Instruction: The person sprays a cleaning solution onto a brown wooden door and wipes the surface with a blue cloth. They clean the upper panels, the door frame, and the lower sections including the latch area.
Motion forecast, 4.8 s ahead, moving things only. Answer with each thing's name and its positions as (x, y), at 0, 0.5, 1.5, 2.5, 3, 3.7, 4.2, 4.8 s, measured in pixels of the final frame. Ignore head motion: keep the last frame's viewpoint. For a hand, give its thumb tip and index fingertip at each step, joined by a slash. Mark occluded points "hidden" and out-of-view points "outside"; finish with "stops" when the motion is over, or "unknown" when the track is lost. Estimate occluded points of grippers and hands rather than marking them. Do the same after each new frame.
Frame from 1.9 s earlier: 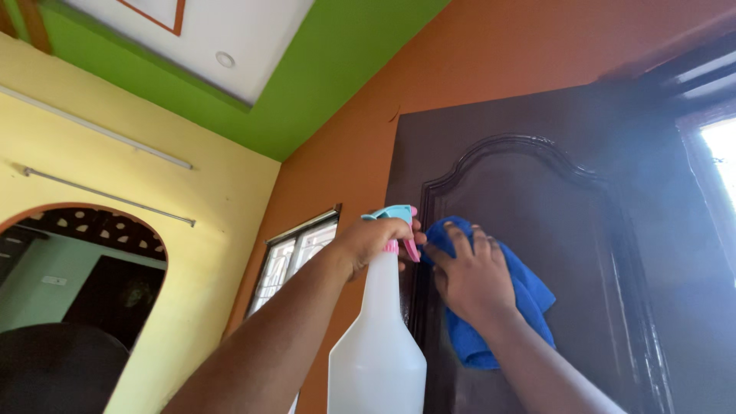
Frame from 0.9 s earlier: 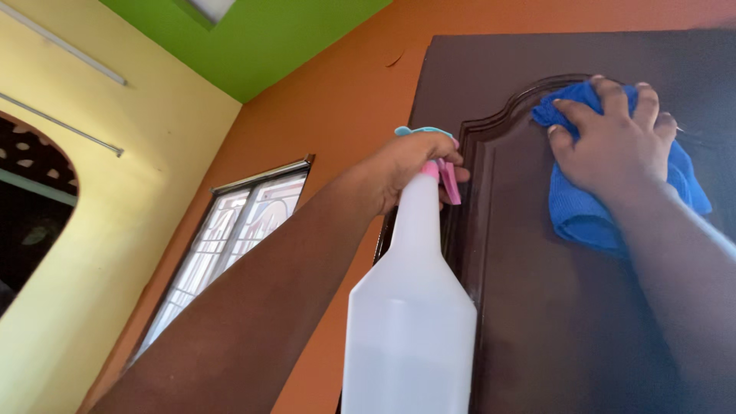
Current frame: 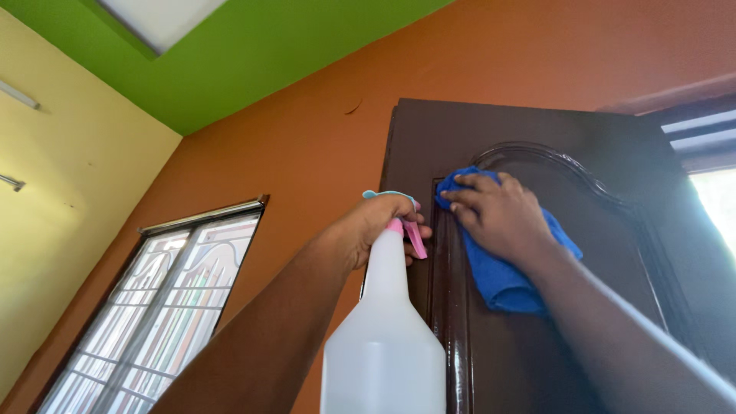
white spray bottle with pink and blue trigger: (384, 334) (389, 339) (411, 321) (394, 314) (396, 305) (393, 310) (391, 313) (395, 318)
blue cleaning cloth: (506, 241) (556, 201) (538, 203) (642, 232) (632, 205) (518, 224) (566, 212) (605, 211)
left hand: (413, 215)/(419, 214) (410, 220)/(419, 214) (419, 191)/(424, 190) (410, 191)/(418, 186) (413, 190)/(423, 183) (411, 195)/(419, 188) (409, 194)/(418, 189) (414, 198)/(423, 192)
right hand: (454, 209)/(447, 193) (526, 159)/(523, 148) (498, 165)/(497, 149) (623, 189)/(624, 172) (583, 166)/(584, 147) (459, 194)/(449, 176) (518, 176)/(511, 156) (555, 171)/(552, 150)

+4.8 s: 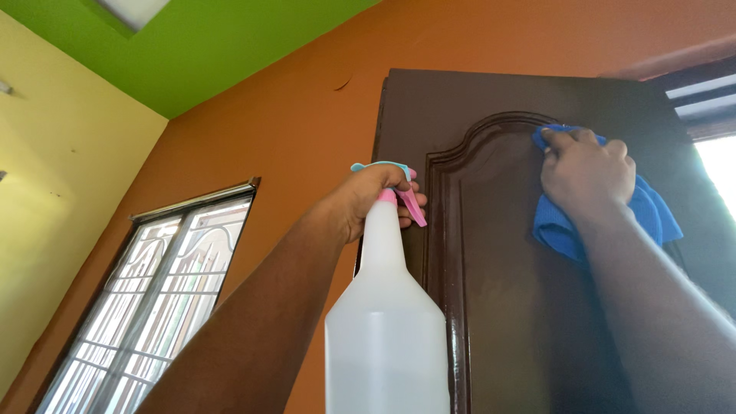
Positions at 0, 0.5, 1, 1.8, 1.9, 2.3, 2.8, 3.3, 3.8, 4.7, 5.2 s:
white spray bottle with pink and blue trigger: (384, 308) (375, 307) (376, 304) (373, 235) (372, 235) (360, 233) (345, 231) (336, 223) (342, 220) (341, 204) (332, 210)
blue cleaning cloth: (600, 195) (510, 224) (565, 217) (586, 216) (586, 216) (589, 204) (484, 167) (534, 129) (482, 151) (459, 117) (522, 106)
left hand: (403, 184)/(413, 178) (400, 185)/(409, 180) (398, 180)/(409, 172) (399, 99)/(404, 104) (399, 101)/(404, 106) (396, 101)/(400, 113) (388, 105)/(399, 109) (384, 97)/(396, 101) (393, 99)/(402, 101) (386, 81)/(396, 85) (379, 82)/(388, 89)
right hand: (549, 154)/(546, 133) (450, 194)/(436, 174) (511, 181)/(499, 160) (533, 187)/(521, 163) (533, 186)/(522, 162) (533, 174)/(521, 153) (427, 143)/(415, 126) (484, 99)/(471, 82) (430, 127)/(414, 114) (422, 95)/(428, 74) (492, 76)/(495, 57)

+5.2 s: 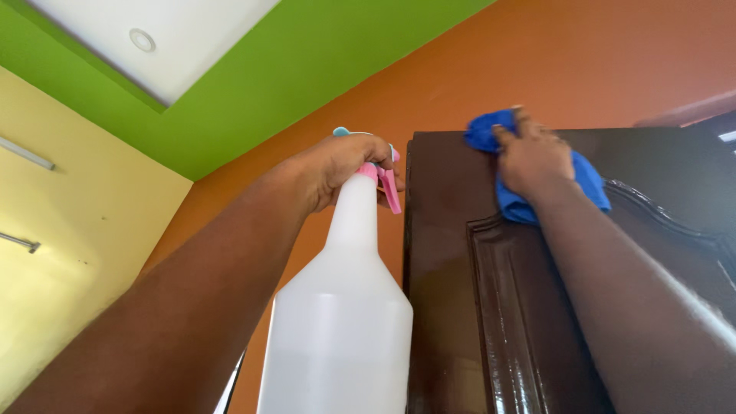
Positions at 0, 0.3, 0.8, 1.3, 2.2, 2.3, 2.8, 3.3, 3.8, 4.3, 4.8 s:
white spray bottle with pink and blue trigger: (344, 293) (325, 293) (342, 297) (360, 311) (372, 318) (380, 323) (398, 325) (401, 326) (407, 332) (367, 351) (322, 375)
blue cleaning cloth: (535, 168) (527, 169) (474, 192) (541, 179) (573, 180) (555, 183) (627, 168) (679, 184) (693, 226) (636, 213) (495, 217)
left hand: (391, 158)/(399, 163) (377, 156)/(388, 161) (392, 157)/(404, 159) (418, 170)/(426, 171) (423, 179)/(429, 175) (423, 183)/(431, 181) (429, 178)/(435, 185) (437, 182)/(443, 185) (437, 187)/(441, 189) (413, 209)/(420, 208) (382, 233)/(389, 232)
right hand: (502, 140)/(502, 122) (499, 149)/(491, 130) (426, 182)/(416, 157) (502, 163)/(498, 135) (527, 165)/(525, 142) (509, 170)/(501, 147) (589, 143)/(585, 125) (633, 169)/(623, 143) (657, 203)/(640, 177) (595, 192)/(587, 170) (454, 207)/(440, 181)

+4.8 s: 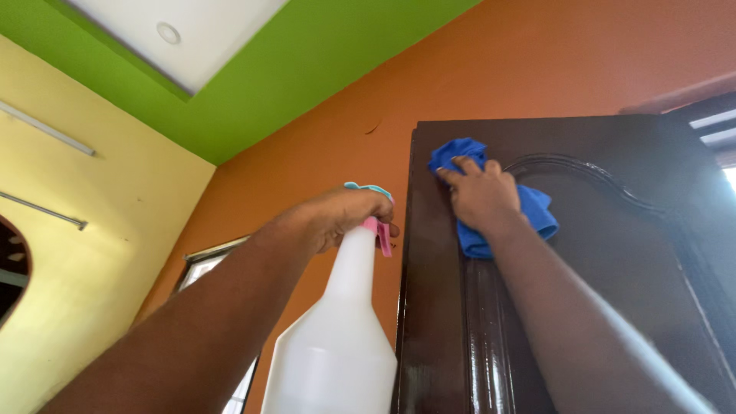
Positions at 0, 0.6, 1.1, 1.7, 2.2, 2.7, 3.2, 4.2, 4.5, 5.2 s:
white spray bottle with pink and blue trigger: (338, 334) (356, 350) (353, 371) (331, 369) (333, 378) (343, 395) (338, 397) (370, 388) (368, 384) (398, 371)
blue cleaning cloth: (491, 199) (498, 339) (514, 372) (481, 251) (494, 201) (499, 321) (504, 264) (559, 352) (539, 278) (610, 313)
left hand: (385, 216)/(393, 215) (397, 229)/(407, 228) (406, 248)/(415, 239) (374, 249)/(385, 244) (374, 252)/(385, 243) (377, 271)/(389, 257) (378, 278)/(394, 272) (409, 257)/(418, 245) (409, 260)/(418, 250) (435, 246)/(439, 230)
right hand: (453, 191)/(441, 167) (462, 360)/(421, 326) (465, 390)/(433, 347) (437, 251)/(416, 249) (454, 203)/(433, 197) (457, 328)/(422, 308) (463, 263)/(441, 238) (521, 367)/(484, 345) (496, 280)/(472, 255) (548, 302)/(528, 265)

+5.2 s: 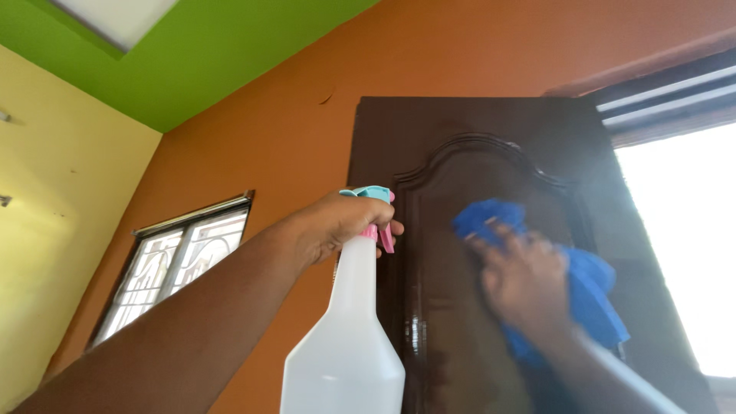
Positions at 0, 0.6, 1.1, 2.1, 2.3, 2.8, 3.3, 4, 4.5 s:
white spray bottle with pink and blue trigger: (346, 342) (388, 343) (384, 357) (366, 370) (365, 373) (345, 369) (358, 345) stops
blue cleaning cloth: (543, 279) (554, 361) (541, 255) (590, 303) (591, 283) (493, 333) (474, 211) (612, 237) (640, 244)
left hand: (382, 223)/(390, 206) (452, 228)/(458, 221) (439, 232)/(444, 221) (438, 253)/(433, 239) (434, 250)/(429, 237) (408, 243)/(412, 229) (413, 224)/(413, 218) (408, 225)/(407, 221) (411, 224)/(413, 220)
right hand: (490, 271)/(475, 237) (504, 385)/(477, 352) (490, 241)/(480, 214) (537, 298)/(514, 266) (535, 269)/(519, 241) (429, 357)/(414, 337) (419, 207)/(416, 190) (558, 212)/(555, 190) (586, 223)/(572, 199)

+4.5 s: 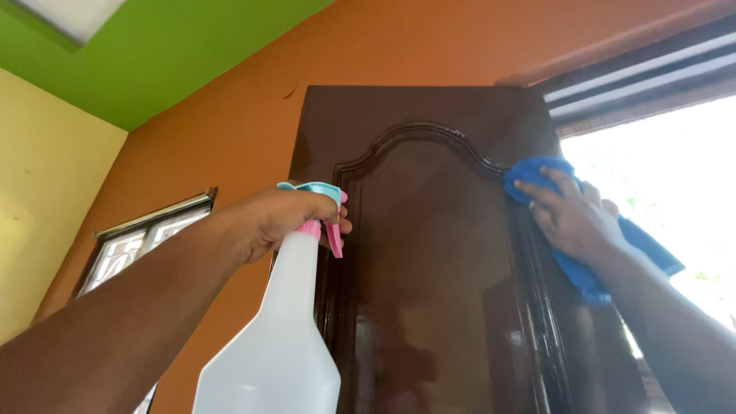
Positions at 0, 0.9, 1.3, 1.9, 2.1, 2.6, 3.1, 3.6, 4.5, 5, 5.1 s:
white spray bottle with pink and blue trigger: (276, 351) outside outside outside outside outside outside outside outside outside outside
blue cleaning cloth: (587, 230) outside (608, 295) (595, 315) (597, 378) (599, 333) (604, 333) outside (592, 351) (615, 341) (608, 318)
left hand: (334, 216)/(343, 211) outside/(377, 397) outside outside outside outside outside outside outside stops
right hand: (533, 209)/(520, 184) outside/(535, 377) (559, 271)/(543, 246) (542, 291)/(525, 260) (533, 357)/(515, 323) (540, 307)/(525, 276) (553, 308)/(542, 273) outside/(539, 395) (528, 340)/(513, 306) (560, 330)/(542, 291) (552, 287)/(540, 255)

